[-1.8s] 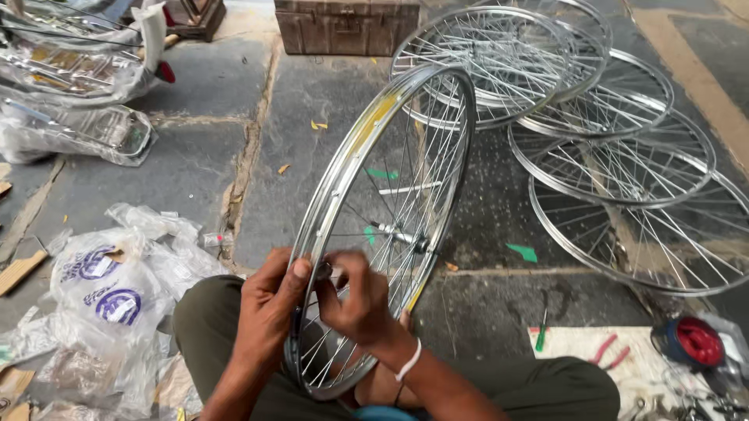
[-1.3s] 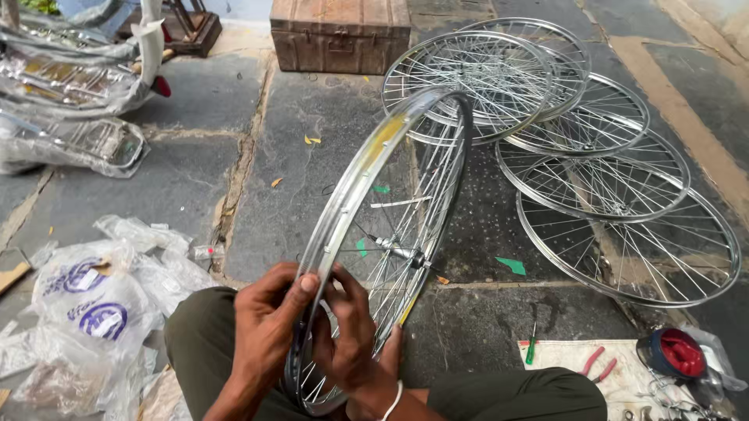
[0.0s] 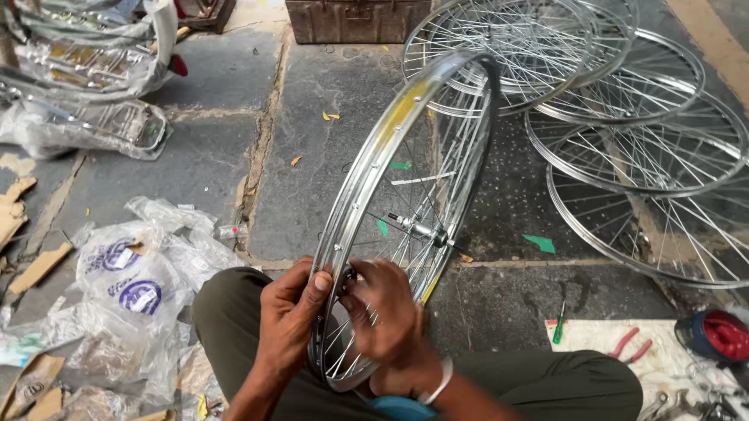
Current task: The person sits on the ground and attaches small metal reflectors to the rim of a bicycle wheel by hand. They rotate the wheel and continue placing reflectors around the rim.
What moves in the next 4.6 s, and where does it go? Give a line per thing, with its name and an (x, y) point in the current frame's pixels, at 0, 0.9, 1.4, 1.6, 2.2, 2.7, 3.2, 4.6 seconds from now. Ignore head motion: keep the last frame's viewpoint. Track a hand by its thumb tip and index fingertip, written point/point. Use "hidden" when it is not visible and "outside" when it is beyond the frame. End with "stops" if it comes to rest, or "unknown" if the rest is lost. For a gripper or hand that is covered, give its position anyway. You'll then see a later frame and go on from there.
left hand: (325, 279)/(337, 282) (322, 277)/(327, 270) (321, 273)/(327, 269) (320, 272)/(326, 269) (317, 276)/(326, 275) (326, 267)/(336, 271) (319, 292)/(319, 302) (322, 277)/(331, 280)
right hand: (346, 295)/(353, 280) (347, 282)/(354, 276) (358, 289)/(364, 276) (355, 270)/(365, 250) (330, 299)/(332, 276) (351, 287)/(364, 263) (349, 319)/(335, 280) (336, 292)/(345, 273)

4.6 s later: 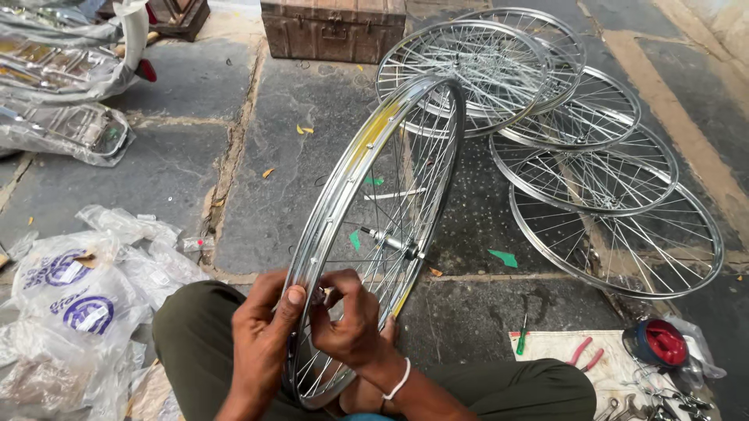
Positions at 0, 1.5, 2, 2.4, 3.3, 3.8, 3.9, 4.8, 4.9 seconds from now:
left hand: (297, 289)/(306, 292) (290, 295)/(301, 295) (300, 297)/(310, 297) (297, 282)/(302, 293) (286, 298)/(291, 296) (288, 291)/(297, 287) (291, 291)/(298, 286) (300, 280)/(305, 280) (300, 250)/(298, 270)
right hand: (310, 304)/(321, 285) (313, 310)/(318, 283) (327, 321)/(329, 289) (323, 289)/(321, 277) (305, 329)/(299, 293) (302, 318)/(295, 290) (302, 295)/(309, 287) (312, 314)/(316, 289) (321, 308)/(329, 290)

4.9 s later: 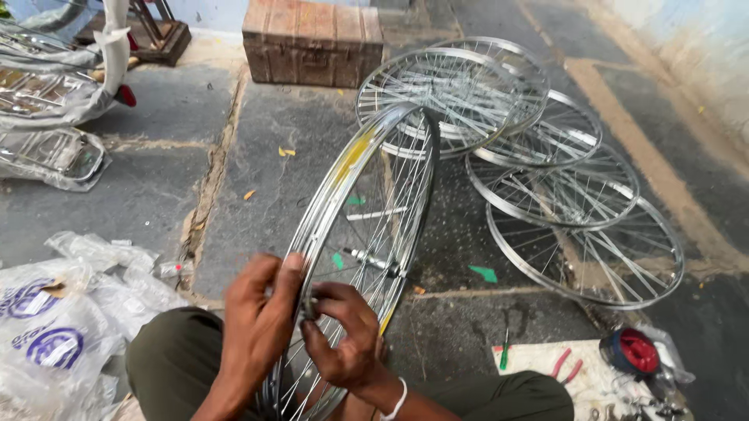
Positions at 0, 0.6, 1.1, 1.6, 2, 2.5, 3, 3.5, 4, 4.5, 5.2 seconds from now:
small round metal spoke key: (309, 309) (296, 333) (303, 330) (310, 326) (311, 327) (308, 321) (314, 306) (305, 318) (301, 320) (309, 321) (310, 316)
left hand: (287, 269)/(285, 289) (272, 318)/(279, 319) (292, 327)/(302, 321) (290, 320)/(298, 320) (251, 313)/(284, 329) (279, 323)/(283, 322) (284, 318)/(291, 315) (280, 316)/(290, 315) (273, 310)/(281, 312) (280, 324)/(275, 347) (279, 319)/(284, 315)
right hand: (307, 327)/(316, 308) (296, 343)/(290, 307) (303, 338)/(308, 326) (296, 334)/(305, 322) (298, 342)/(298, 312) (309, 319)/(314, 309) (321, 318)/(319, 295) (306, 341)/(298, 312) (304, 320)/(306, 303) (302, 335)/(305, 305) (296, 333)/(304, 312)

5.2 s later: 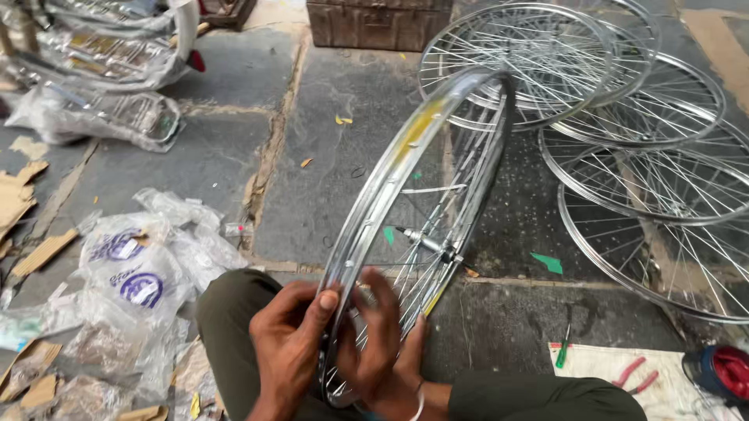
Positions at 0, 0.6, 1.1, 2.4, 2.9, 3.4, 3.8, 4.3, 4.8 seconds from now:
chrome spoked bicycle wheel with yellow mark: (421, 237) (421, 241) (418, 245) (412, 247) (413, 243) (418, 238) (417, 245) (412, 248) (408, 248)
small round metal spoke key: (362, 294) (366, 289) (370, 306) (353, 297) (361, 289) (354, 283) (358, 288) (361, 294) (371, 298)
left hand: (332, 294)/(336, 289) (338, 280)/(327, 310) (334, 288)/(340, 287) (333, 292)/(339, 291) (336, 274)/(336, 284) (327, 286)/(326, 297) (332, 292)/(335, 285) (333, 298)/(342, 288) (311, 285)/(337, 289)
right hand: (347, 308)/(356, 289) (371, 316)/(366, 274) (345, 288)/(352, 278) (341, 328)/(332, 301) (367, 296)/(368, 276) (357, 313)/(348, 268) (349, 299)/(360, 281) (340, 300)/(356, 286) (357, 307)/(353, 290)

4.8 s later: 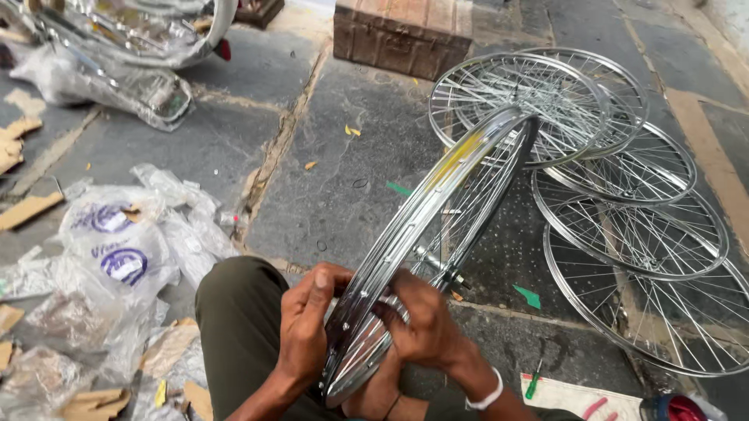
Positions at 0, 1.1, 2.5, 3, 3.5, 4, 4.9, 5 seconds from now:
small round metal spoke key: (387, 301) (404, 273) (380, 296) (387, 302) (394, 307) (401, 313) (388, 308) (387, 308)
left hand: (337, 280)/(358, 288) (377, 242)/(350, 273) (356, 283)/(360, 286) (365, 290)/(367, 300) (368, 290)/(373, 297) (361, 291)/(366, 288) (375, 342)/(356, 311) (377, 343)/(358, 312)
right hand: (373, 308)/(371, 290) (404, 288)/(412, 274) (380, 301)/(391, 296) (388, 304)/(401, 283) (373, 309)/(389, 286) (393, 295)/(398, 285) (383, 321)/(377, 290) (373, 339)/(354, 298)

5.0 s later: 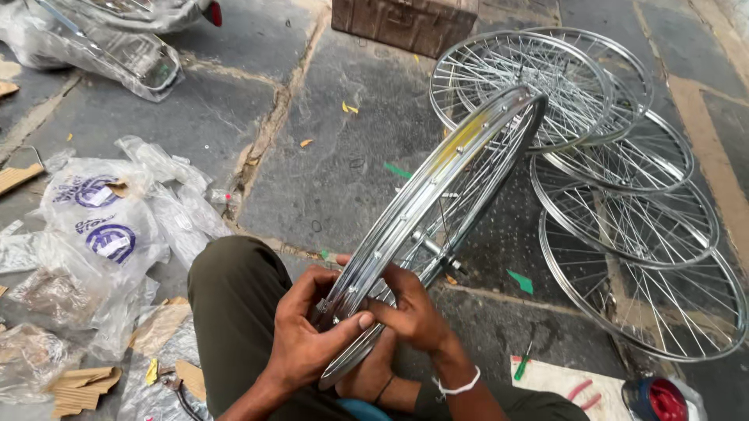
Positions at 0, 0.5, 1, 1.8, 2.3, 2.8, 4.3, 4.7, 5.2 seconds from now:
small round metal spoke key: (378, 290) (371, 287) (383, 306) (391, 301) (399, 312) (394, 289) (401, 294) (395, 290) (387, 284)
left hand: (368, 325)/(349, 293) (335, 294)/(327, 281) (372, 319)/(352, 275) (379, 313)/(364, 278) (393, 300)/(372, 248) (375, 306)/(359, 277) (386, 310)/(367, 286) (402, 297)/(381, 246) (372, 303)/(350, 268)
right hand: (364, 320)/(345, 279) (367, 294)/(366, 270) (355, 301)/(378, 284) (368, 318)/(360, 287) (377, 305)/(383, 290) (384, 305)/(368, 273) (376, 293)/(391, 256) (381, 298)/(389, 282) (378, 308)/(363, 258)

